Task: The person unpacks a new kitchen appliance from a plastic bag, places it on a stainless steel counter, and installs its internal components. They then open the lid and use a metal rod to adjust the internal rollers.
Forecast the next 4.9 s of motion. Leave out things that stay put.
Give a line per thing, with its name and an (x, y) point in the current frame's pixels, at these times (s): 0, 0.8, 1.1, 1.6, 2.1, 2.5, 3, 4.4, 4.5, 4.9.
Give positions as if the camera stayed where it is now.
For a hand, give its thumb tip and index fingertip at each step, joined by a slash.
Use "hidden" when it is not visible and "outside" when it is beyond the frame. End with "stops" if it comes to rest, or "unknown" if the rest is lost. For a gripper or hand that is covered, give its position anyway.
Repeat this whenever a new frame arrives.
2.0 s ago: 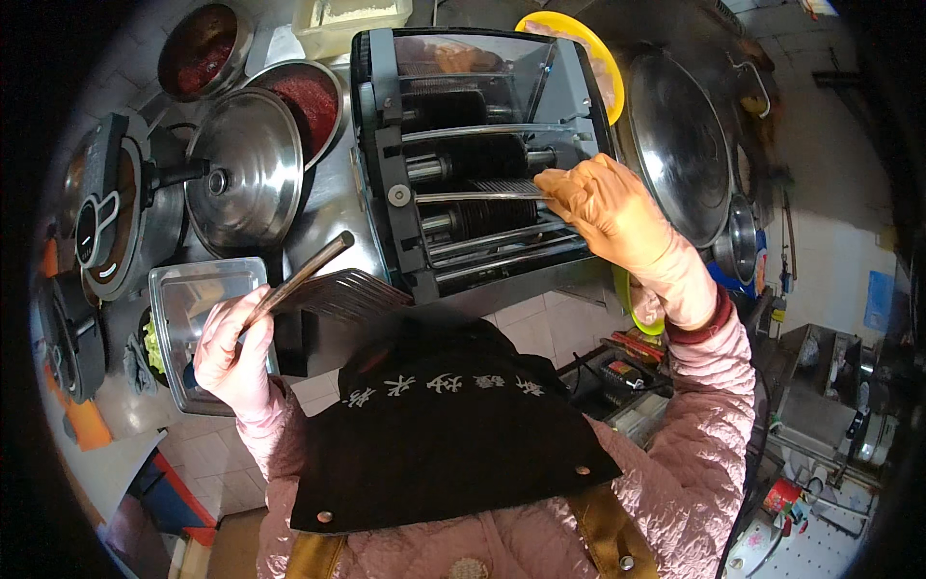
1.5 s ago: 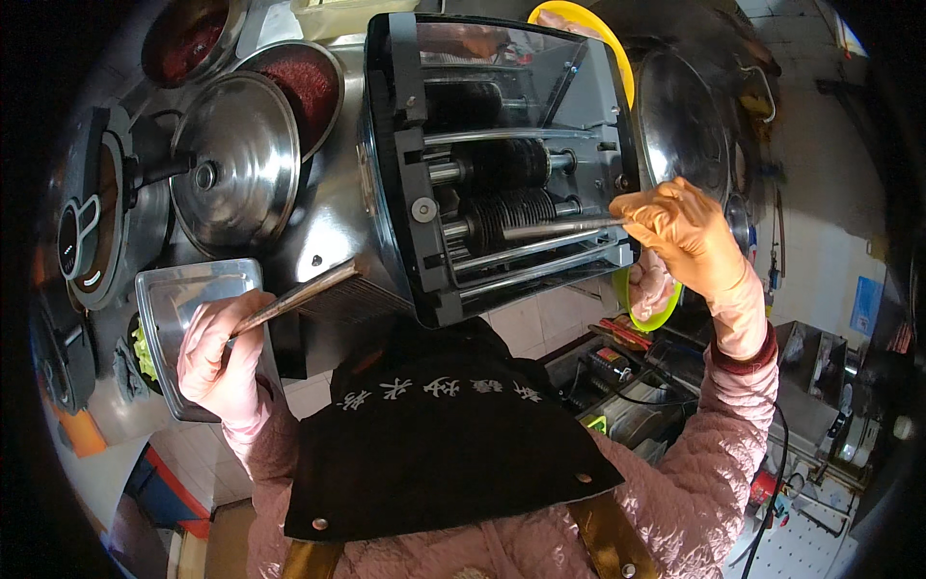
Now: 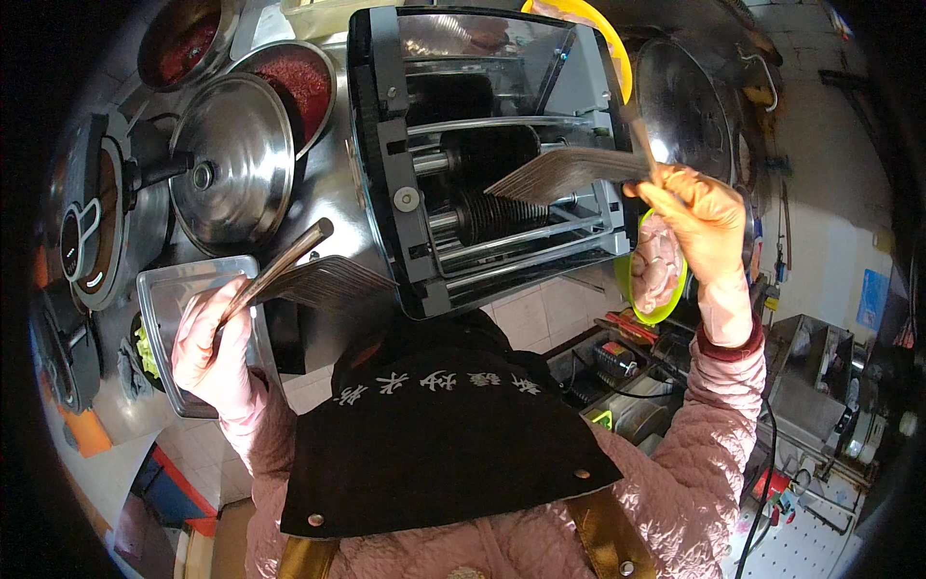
metal slicer comb with rod: (579, 168) (542, 216) (532, 198) (578, 170) (553, 209) (534, 215) (549, 198) (520, 231) (531, 228) (531, 240)
right hand: (638, 201)/(641, 189) (609, 221)/(611, 215) (609, 211)/(609, 215) (639, 198)/(654, 204) (618, 224)/(620, 207) (608, 227)/(605, 209) (610, 222)/(615, 211) (614, 248)/(607, 238) (625, 236)/(614, 223) (625, 228)/(611, 224)

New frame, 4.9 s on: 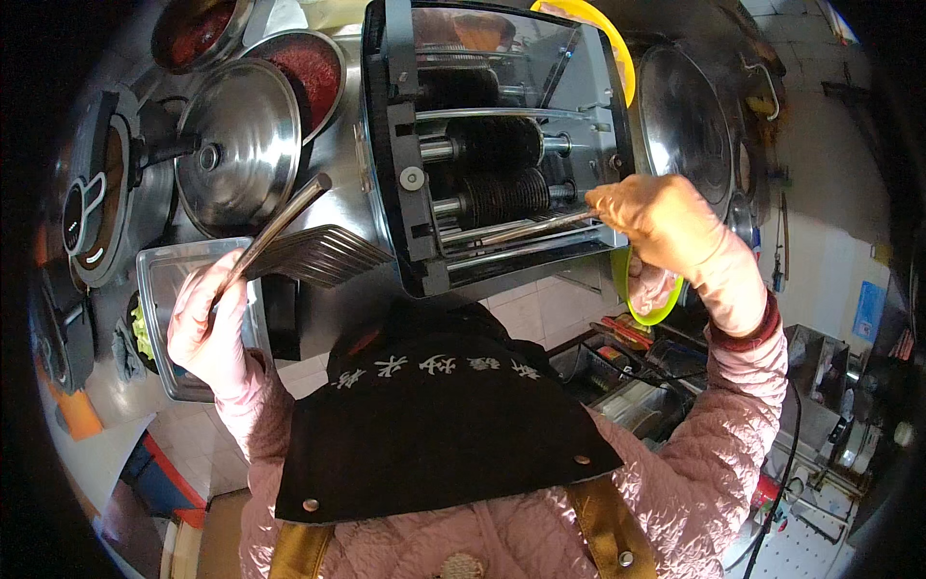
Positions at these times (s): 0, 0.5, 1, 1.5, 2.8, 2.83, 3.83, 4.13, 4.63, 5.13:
metal slicer comb with rod: (307, 246) (301, 250) (307, 247) (311, 243) (312, 307) (309, 310) (300, 293) (308, 288) (314, 292) (305, 288)
metal slicer comb with rod: (530, 227) (551, 192) (528, 215) (557, 151) (492, 131) (492, 130) (499, 124) (509, 112) (497, 117) (508, 109)
left hand: (239, 285)/(225, 268) (237, 288)/(224, 274) (239, 282)/(226, 263) (241, 277)/(228, 259) (249, 358)/(229, 343) (248, 362)/(227, 347) (244, 349)/(220, 339) (246, 342)/(224, 330) stops
right hand: (623, 218)/(609, 213) (614, 200)/(615, 193) (627, 211)/(610, 197) (625, 182)/(620, 163) (570, 143)/(563, 137) (570, 152)/(563, 144) (575, 140)/(562, 126) (583, 121)/(577, 118) (578, 121)/(574, 112) (586, 119)/(576, 113)

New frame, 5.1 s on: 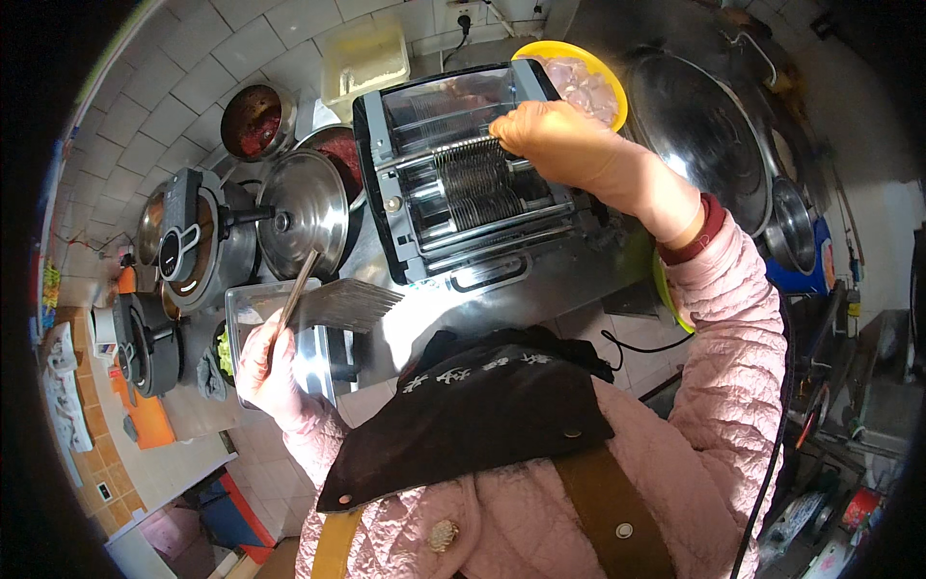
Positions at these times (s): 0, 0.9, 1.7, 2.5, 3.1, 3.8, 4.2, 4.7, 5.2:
metal slicer comb with rod: (334, 301) (338, 300) (332, 301) (329, 304) (330, 300) (322, 303) (344, 298) (348, 316) (340, 303)
metal slicer comb with rod: (463, 152) (460, 150) (462, 186) (464, 162) (468, 191) (484, 200) (501, 196) (694, 193) (695, 264)
left hand: (286, 335)/(272, 319) (290, 333)/(276, 319) (287, 334)/(272, 321) (284, 336)/(270, 321) (286, 330)/(271, 318) (280, 334)/(265, 320) (296, 328)/(281, 313) (296, 331)/(289, 315) (287, 278)/(288, 278)
right hand: (531, 140)/(518, 137) (525, 134)/(513, 128) (530, 188)/(513, 182) (520, 166)/(507, 160) (528, 188)/(520, 183) (559, 189)/(549, 186) (581, 186)/(559, 178) (714, 227)/(719, 218) (698, 289)/(695, 281)

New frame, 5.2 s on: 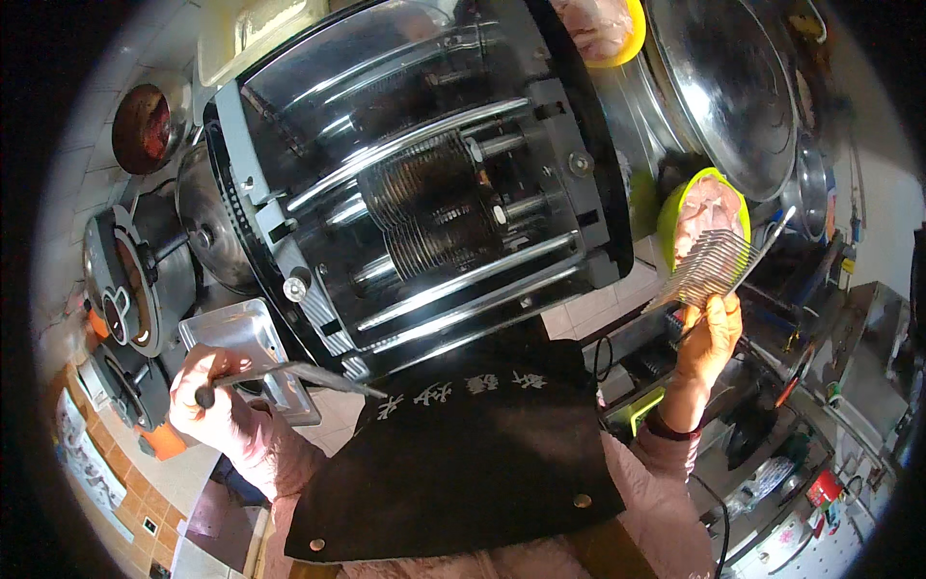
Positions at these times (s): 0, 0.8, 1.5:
metal slicer comb with rod: (282, 373) (367, 365) (378, 363)
metal slicer comb with rod: (716, 265) (432, 406) (414, 367)
left hand: (216, 378)/(218, 364) (331, 437)/(328, 406) (347, 424)/(323, 400)
right hand: (716, 300)/(712, 284) (498, 383)/(489, 381) (550, 318)/(551, 299)

